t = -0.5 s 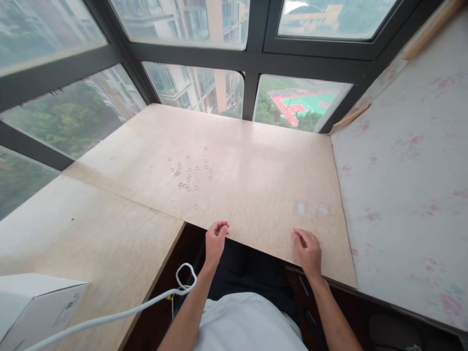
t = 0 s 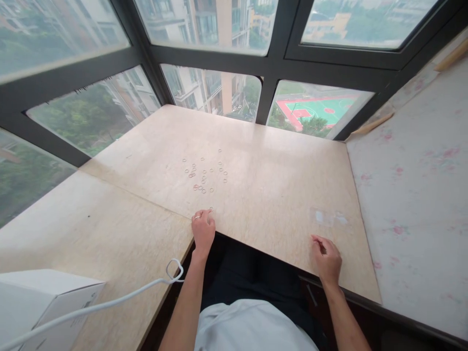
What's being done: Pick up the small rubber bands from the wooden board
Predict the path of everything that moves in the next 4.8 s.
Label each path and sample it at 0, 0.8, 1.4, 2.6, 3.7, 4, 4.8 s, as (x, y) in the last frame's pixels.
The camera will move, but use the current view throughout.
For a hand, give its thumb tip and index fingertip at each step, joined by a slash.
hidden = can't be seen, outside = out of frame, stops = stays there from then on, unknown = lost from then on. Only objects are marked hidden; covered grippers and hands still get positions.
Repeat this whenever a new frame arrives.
small green rubber band: (210, 210) (210, 210) (214, 198) (327, 206) hidden hidden hidden
left hand: (210, 217)/(213, 210) (210, 201)/(213, 201) (215, 198)/(217, 199) (312, 203)/(313, 206) (277, 234)/(281, 236) (250, 241)/(253, 244) (219, 221)/(220, 222)
right hand: (316, 242)/(311, 238) (317, 241)/(311, 237) (316, 241)/(312, 237) (317, 239)/(310, 237) (316, 240)/(309, 238) (303, 235)/(298, 232) (222, 167)/(220, 164)

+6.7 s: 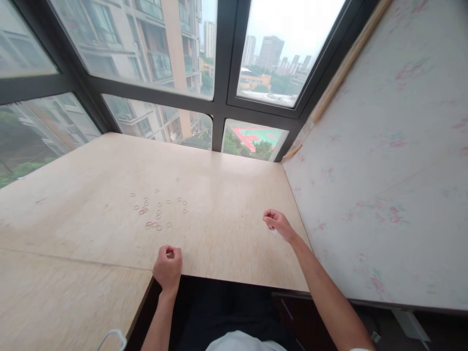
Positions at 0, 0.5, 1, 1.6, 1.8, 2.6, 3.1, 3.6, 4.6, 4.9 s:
small green rubber band: (264, 216) (275, 222) hidden hidden hidden hidden hidden hidden hidden hidden
small green rubber band: (159, 212) (159, 212) (159, 212) (159, 212) (160, 211) (165, 211) (226, 203) (268, 216) hidden hidden
left hand: (174, 249)/(173, 251) (175, 249)/(173, 250) (174, 249)/(174, 249) (149, 222)/(151, 218) (154, 214)/(156, 212) (165, 210)/(166, 212) (226, 201)/(221, 204) (268, 213)/(266, 213) (232, 233)/(234, 234) (229, 235)/(231, 235)
right hand: (263, 218)/(266, 219) (278, 222)/(277, 222) (264, 237)/(261, 238) (238, 256)/(232, 260) (237, 255)/(232, 257) (238, 252)/(233, 254) (239, 253)/(234, 256) (242, 253)/(243, 260) (241, 248)/(236, 249) (240, 247)/(236, 249)

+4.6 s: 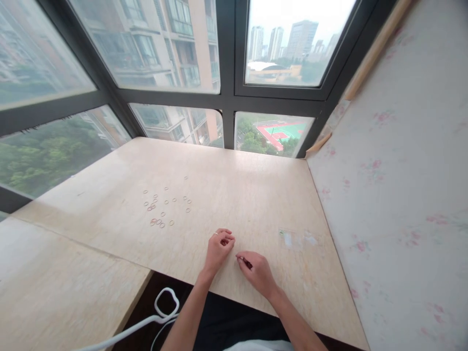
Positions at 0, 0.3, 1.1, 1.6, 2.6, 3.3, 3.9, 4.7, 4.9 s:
small green rubber band: (184, 199) (184, 199) (184, 199) (185, 198) (206, 201) (284, 229) (286, 231) hidden hidden
left hand: (233, 239)/(235, 241) (229, 241)/(232, 241) (225, 251)/(225, 249) (227, 252)/(226, 250) (219, 253)/(223, 250) (226, 239)/(226, 241) (227, 239)/(226, 240) (221, 237)/(220, 238) (207, 228)/(206, 228)
right hand: (241, 258)/(235, 259) (240, 258)/(235, 259) (188, 204)/(186, 203) (187, 201)/(186, 200) (206, 204)/(210, 203) (284, 228)/(287, 230) (289, 230)/(290, 233) (254, 251)/(253, 251) (254, 248)/(253, 248)

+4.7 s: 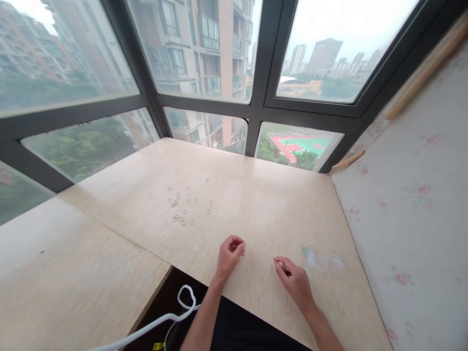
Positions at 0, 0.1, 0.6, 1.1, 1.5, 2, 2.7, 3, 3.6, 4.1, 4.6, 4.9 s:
small green rubber band: (170, 200) (170, 200) (170, 200) (170, 200) (170, 203) (213, 192) (299, 230) (307, 245) hidden hidden hidden hidden
left hand: (243, 242)/(242, 243) (230, 232)/(228, 231) (167, 197)/(168, 197) (167, 203)/(171, 203) (169, 203)/(168, 203) (215, 189)/(212, 194) (297, 229)/(297, 233) (299, 240)/(306, 247) (289, 241)/(290, 245) (236, 239)/(234, 243) (226, 239)/(226, 241) (226, 241)/(229, 240)
right hand: (276, 263)/(274, 263) (276, 260)/(273, 260) (276, 260)/(275, 260) (274, 263)/(275, 262) (274, 262)/(275, 262) (276, 260)/(274, 261) (280, 259)/(274, 257) (280, 260)/(280, 271) (283, 259)/(277, 260) (266, 254)/(258, 251) (189, 194)/(187, 195) (168, 190)/(167, 191)

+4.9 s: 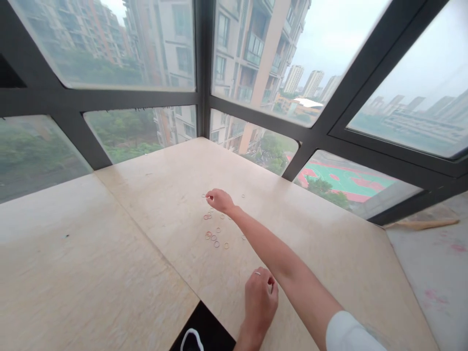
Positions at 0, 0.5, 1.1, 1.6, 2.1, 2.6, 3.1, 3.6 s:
small green rubber band: (204, 196) (203, 201) (223, 222) (309, 270) (416, 350) (391, 340) hidden hidden
left hand: (267, 285)/(272, 285) (270, 287)/(276, 286) (269, 284)/(272, 287) (276, 284)/(271, 288) (284, 287)/(275, 288) (285, 286)/(274, 285) (282, 284)/(274, 284) (278, 283)/(275, 285)
right hand: (207, 199)/(205, 199) (205, 203)/(204, 203) (223, 223)/(226, 225) (316, 277)/(311, 277) outside (399, 343)/(392, 346) outside/(352, 350) outside

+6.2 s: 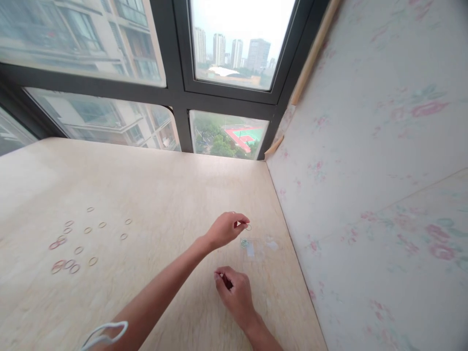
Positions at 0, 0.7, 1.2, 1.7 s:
left hand: (246, 225)/(249, 226) (230, 235)/(233, 234) (204, 257)/(205, 261) (199, 255)/(203, 257)
right hand: (218, 275)/(214, 277) (216, 277)/(212, 277) (216, 281)/(211, 281) (220, 289)/(217, 292)

